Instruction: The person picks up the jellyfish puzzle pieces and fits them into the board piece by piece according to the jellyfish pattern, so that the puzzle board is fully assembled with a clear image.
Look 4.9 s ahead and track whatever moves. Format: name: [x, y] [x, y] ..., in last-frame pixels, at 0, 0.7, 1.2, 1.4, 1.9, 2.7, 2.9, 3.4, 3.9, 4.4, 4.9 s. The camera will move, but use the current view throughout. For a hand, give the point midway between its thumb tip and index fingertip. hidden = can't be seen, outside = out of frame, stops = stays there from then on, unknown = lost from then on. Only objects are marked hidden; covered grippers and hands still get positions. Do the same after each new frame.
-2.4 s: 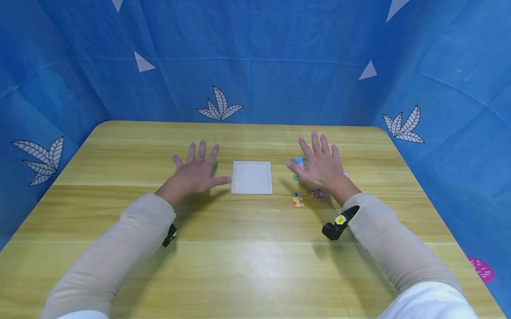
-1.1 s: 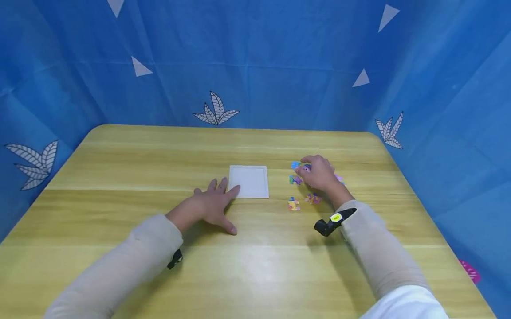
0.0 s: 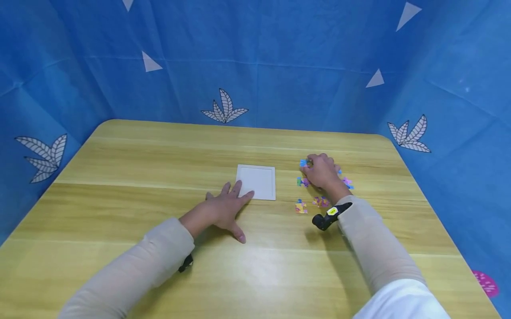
blue and pink corner puzzle piece: [305, 164] [305, 163] [290, 164] [276, 168] [255, 172] [245, 172] stops
right hand: [305, 162] [303, 162] [289, 161] [277, 164] [258, 168] [249, 168] [248, 168] [247, 168] [247, 167] [247, 166] [296, 162]

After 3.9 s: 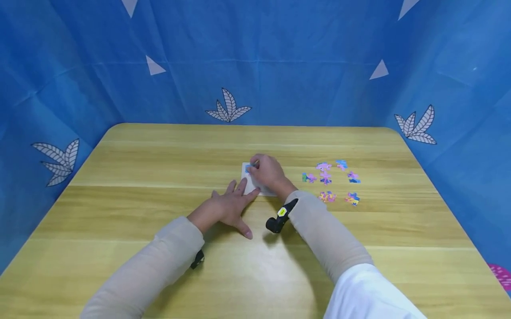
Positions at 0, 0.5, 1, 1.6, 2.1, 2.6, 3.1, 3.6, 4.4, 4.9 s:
pink jellyfish face puzzle piece: [323, 167] [323, 167] [323, 167] [323, 167] [319, 167] [318, 167] [317, 164] [308, 161] [269, 168] [259, 170]
right hand: [251, 165] [252, 164] [300, 159] [325, 166] [322, 167] [320, 167] [319, 165] [308, 160] [272, 163] [262, 165]

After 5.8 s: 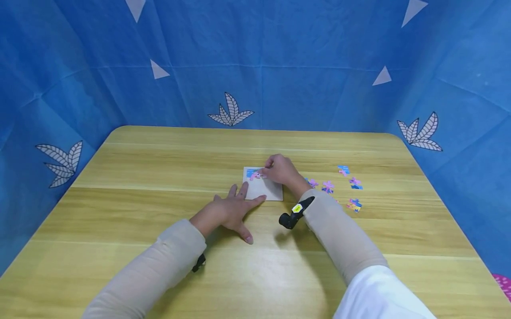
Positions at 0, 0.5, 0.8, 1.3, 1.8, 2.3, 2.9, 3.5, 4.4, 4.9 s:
blue and pink corner puzzle piece: [344, 170] [344, 170] [344, 170] [344, 170] [344, 170] [343, 169] [341, 168] [339, 166] [323, 165] [304, 168]
right hand: [264, 170] [266, 172] [267, 172] [267, 172] [293, 164] [333, 161] [345, 174] [342, 167] [321, 162] [303, 164]

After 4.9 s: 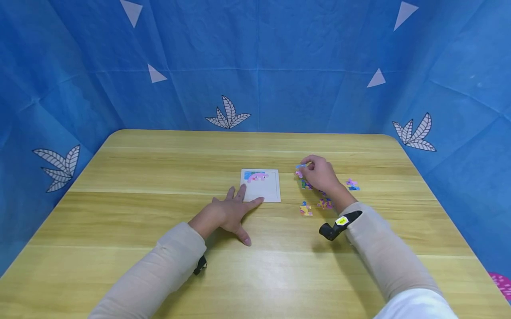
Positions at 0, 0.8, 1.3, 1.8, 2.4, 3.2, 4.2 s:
blue and pink corner puzzle piece: [301, 169] [275, 174] [272, 175] stops
right hand: [300, 166] [274, 170] [271, 172] [270, 171] [270, 170] [280, 169] [311, 184]

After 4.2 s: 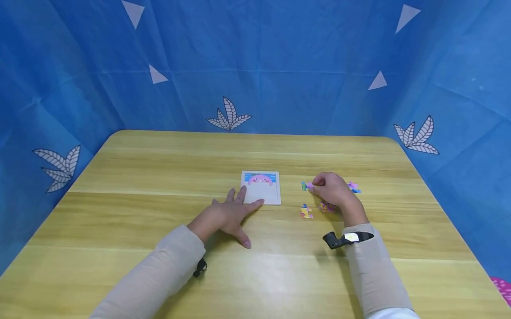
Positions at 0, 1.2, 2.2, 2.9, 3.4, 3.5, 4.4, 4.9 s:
green and pink puzzle piece: [307, 186] [298, 179] [254, 184] stops
right hand: [312, 186] [301, 177] [258, 182] [255, 182] [256, 183] [256, 183] [299, 180] [320, 184]

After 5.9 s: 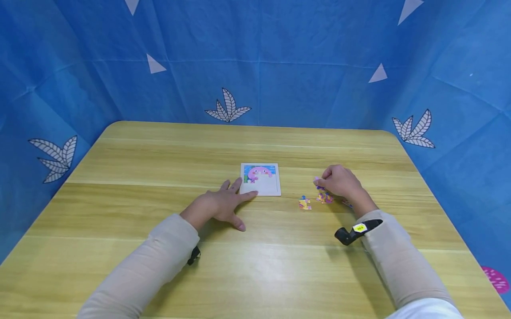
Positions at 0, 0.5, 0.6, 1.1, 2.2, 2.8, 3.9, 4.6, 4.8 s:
pink and purple puzzle piece: [319, 183] [320, 184] [320, 184] [321, 184] [311, 183] [296, 179] [267, 180] [262, 180] [261, 180]
right hand: [320, 181] [320, 179] [319, 180] [319, 178] [312, 174] [298, 171] [267, 174] [263, 175] [263, 174]

